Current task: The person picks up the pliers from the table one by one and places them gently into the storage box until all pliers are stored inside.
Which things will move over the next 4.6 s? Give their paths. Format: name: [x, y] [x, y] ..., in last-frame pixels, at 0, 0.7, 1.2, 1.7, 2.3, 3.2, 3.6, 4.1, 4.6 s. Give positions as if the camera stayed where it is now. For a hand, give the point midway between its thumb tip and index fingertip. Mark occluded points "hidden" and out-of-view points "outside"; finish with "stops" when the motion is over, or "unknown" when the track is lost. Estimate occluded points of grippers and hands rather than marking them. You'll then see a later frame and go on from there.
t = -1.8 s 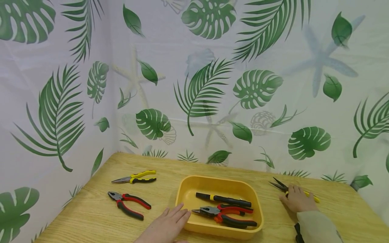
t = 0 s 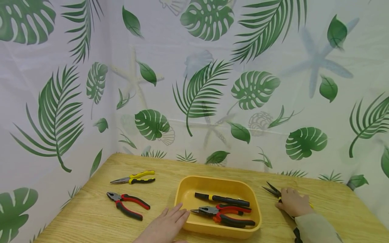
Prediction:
yellow and black needle-nose pliers: [281, 196] [284, 197] [284, 197] [284, 198] [282, 197] [279, 193] [273, 191] [268, 188] [259, 186]
right hand: [277, 192] [280, 193] [281, 193] [281, 194] [280, 194] [277, 190] [272, 189] [268, 186] [262, 185]

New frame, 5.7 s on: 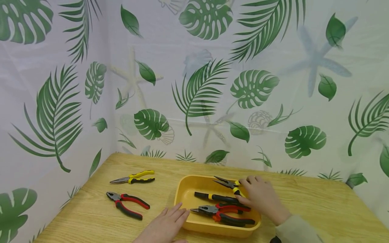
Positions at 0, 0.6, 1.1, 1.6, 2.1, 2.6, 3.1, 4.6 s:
yellow and black needle-nose pliers: [236, 186] [225, 188] [221, 190] [220, 192] stops
right hand: [240, 184] [230, 185] [226, 187] [225, 188] stops

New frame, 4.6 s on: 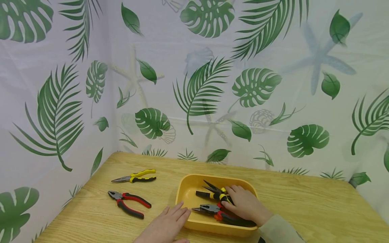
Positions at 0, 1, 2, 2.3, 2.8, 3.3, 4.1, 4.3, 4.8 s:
right hand: [226, 189] [230, 184] [247, 198] [249, 202] [249, 214] [243, 221] stops

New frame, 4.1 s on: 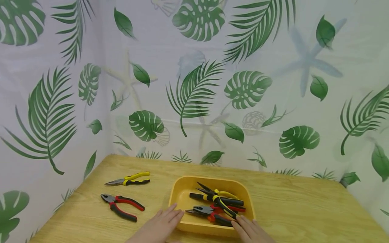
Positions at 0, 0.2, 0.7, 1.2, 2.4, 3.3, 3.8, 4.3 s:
left hand: [192, 217] [191, 217] [188, 217] [162, 210] [152, 204] stops

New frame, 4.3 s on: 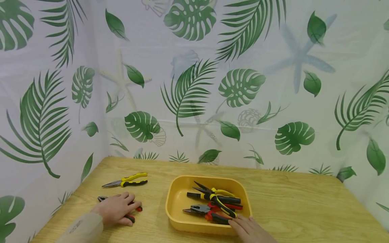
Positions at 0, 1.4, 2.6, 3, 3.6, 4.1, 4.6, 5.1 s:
red and black combination pliers: [117, 205] [117, 198] [140, 195] [150, 199] [159, 201] [172, 202] [182, 204] [184, 202]
left hand: [149, 206] [155, 192] [177, 192] [187, 196] [195, 198] [208, 200] [217, 202] [219, 202]

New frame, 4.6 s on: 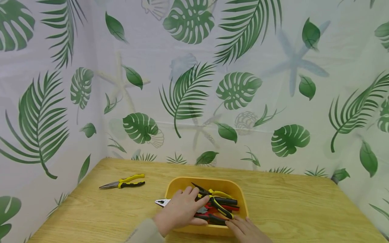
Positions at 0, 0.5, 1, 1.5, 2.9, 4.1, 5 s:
red and black combination pliers: [179, 205] [182, 203] [185, 203] [186, 203] [191, 203] [189, 205] [190, 206]
left hand: [214, 203] [216, 203] [219, 203] [221, 203] stops

